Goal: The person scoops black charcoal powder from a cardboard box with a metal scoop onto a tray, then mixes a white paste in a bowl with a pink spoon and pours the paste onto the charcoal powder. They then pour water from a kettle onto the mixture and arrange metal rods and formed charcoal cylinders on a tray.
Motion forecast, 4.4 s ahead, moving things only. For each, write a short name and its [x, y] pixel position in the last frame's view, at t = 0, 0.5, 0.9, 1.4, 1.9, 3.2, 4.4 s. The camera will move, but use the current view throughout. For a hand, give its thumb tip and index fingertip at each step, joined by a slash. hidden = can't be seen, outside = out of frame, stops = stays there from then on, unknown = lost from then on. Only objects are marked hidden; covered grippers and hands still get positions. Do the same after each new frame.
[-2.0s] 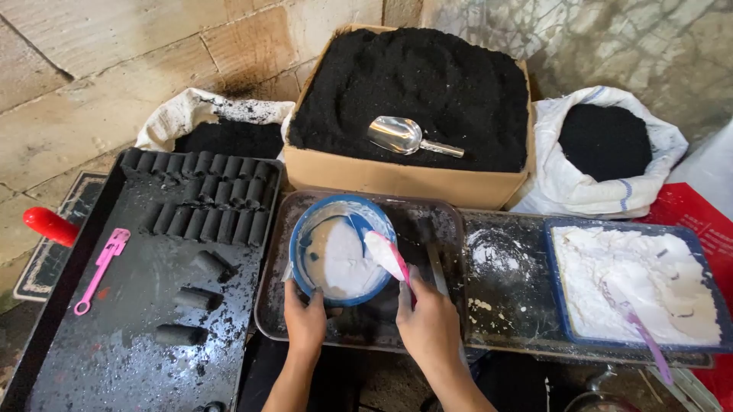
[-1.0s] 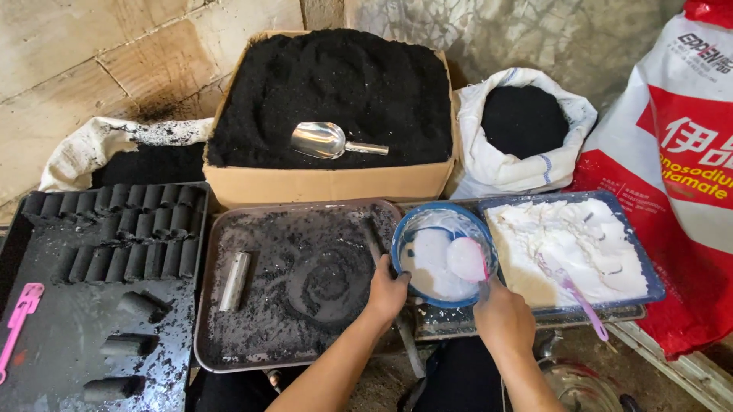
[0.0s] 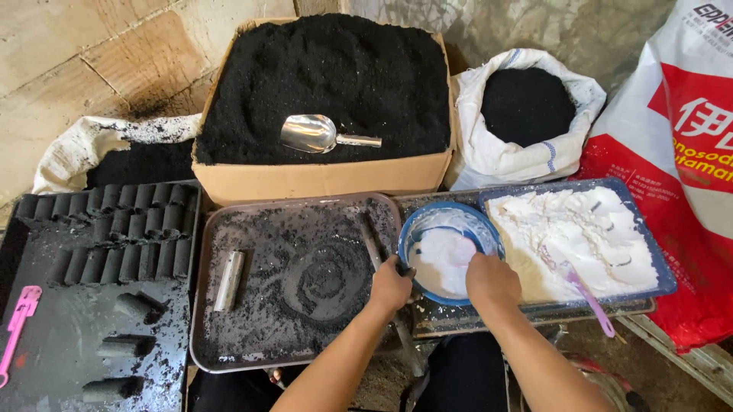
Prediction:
pink plastic spoon: [463, 258] [456, 258] [440, 252] [460, 245] [455, 257] [455, 273] [455, 273]
long dark metal rod: [391, 292] [391, 292] [391, 292] [391, 292] [391, 292] [369, 283] [384, 277]
left hand: [417, 269]/[401, 260] [412, 269]/[406, 270] [415, 271]/[405, 268] [348, 311]/[350, 306] [275, 369]/[284, 365] [273, 380]/[276, 363] [221, 307]/[208, 286]
right hand: [476, 270]/[481, 278] [464, 282]/[466, 291] [449, 279]/[446, 283] [478, 275]/[472, 283] [471, 286]/[473, 285] [376, 332]/[382, 304] [382, 329]/[394, 294]

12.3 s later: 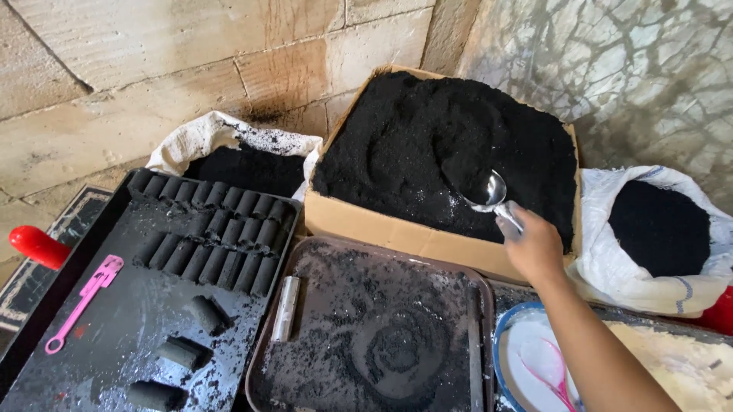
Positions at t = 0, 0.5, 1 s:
shiny metal scoop: [489, 195] [446, 285] [420, 339]
right hand: [508, 235]/[511, 209] [478, 318]/[474, 284] [478, 354]/[442, 328]

